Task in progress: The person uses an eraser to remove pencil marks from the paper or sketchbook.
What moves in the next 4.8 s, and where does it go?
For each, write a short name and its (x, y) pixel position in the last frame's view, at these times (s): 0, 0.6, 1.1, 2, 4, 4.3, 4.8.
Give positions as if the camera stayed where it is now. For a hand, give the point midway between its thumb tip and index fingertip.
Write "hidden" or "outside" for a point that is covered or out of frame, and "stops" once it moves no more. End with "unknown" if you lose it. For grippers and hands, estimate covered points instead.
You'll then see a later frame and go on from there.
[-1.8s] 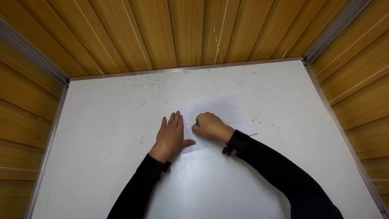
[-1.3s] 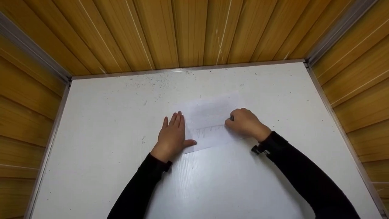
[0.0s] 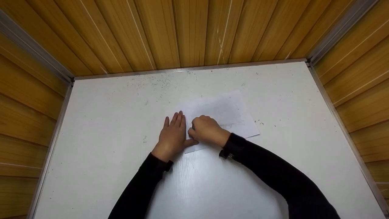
small dark eraser: (194, 127) (242, 116) (196, 125) (193, 127) (199, 127) (235, 121) (209, 125)
right hand: (200, 134) (244, 125) (202, 133) (200, 134) (206, 134) (237, 129) (214, 132)

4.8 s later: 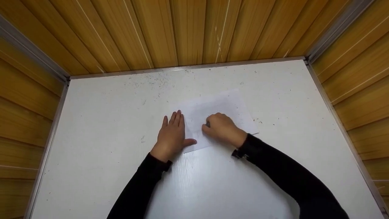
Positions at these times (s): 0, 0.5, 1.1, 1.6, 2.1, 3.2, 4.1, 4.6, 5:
small dark eraser: (208, 124) (236, 120) (199, 127) (245, 120) (205, 126) (197, 123) (215, 125) (252, 117) (214, 123)
right hand: (212, 131) (235, 127) (205, 135) (247, 129) (212, 133) (203, 130) (221, 131) (253, 124) (221, 130)

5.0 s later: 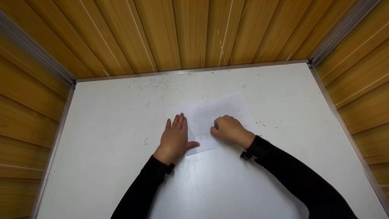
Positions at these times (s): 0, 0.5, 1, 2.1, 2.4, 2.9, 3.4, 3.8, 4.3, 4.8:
small dark eraser: (216, 126) (253, 122) (204, 128) (225, 116) (252, 110) (216, 120) (251, 111) (212, 114) (248, 106) (212, 112)
right hand: (223, 133) (255, 128) (210, 132) (230, 121) (252, 116) (221, 127) (251, 116) (218, 122) (248, 111) (217, 118)

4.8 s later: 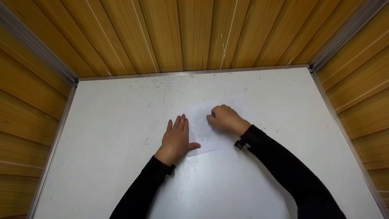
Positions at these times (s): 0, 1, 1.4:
small dark eraser: (213, 114) (237, 106) (246, 103)

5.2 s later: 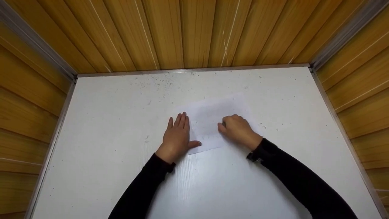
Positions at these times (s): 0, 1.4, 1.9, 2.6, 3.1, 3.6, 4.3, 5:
small dark eraser: (224, 123) (232, 123) (232, 123) (213, 127) (224, 126) (223, 127) (201, 135) (223, 127)
left hand: (197, 132) (196, 131) (198, 141) stops
right hand: (225, 130) (234, 129) (234, 129) (217, 134) (224, 133) (226, 133) (205, 141) (225, 134)

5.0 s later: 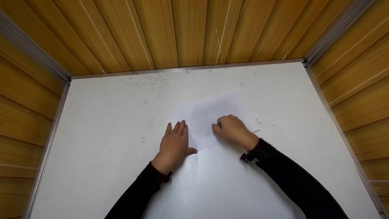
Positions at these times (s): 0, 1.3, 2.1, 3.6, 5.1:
small dark eraser: (219, 125) (207, 130) hidden (246, 118) (201, 127)
right hand: (221, 131) (212, 136) unknown

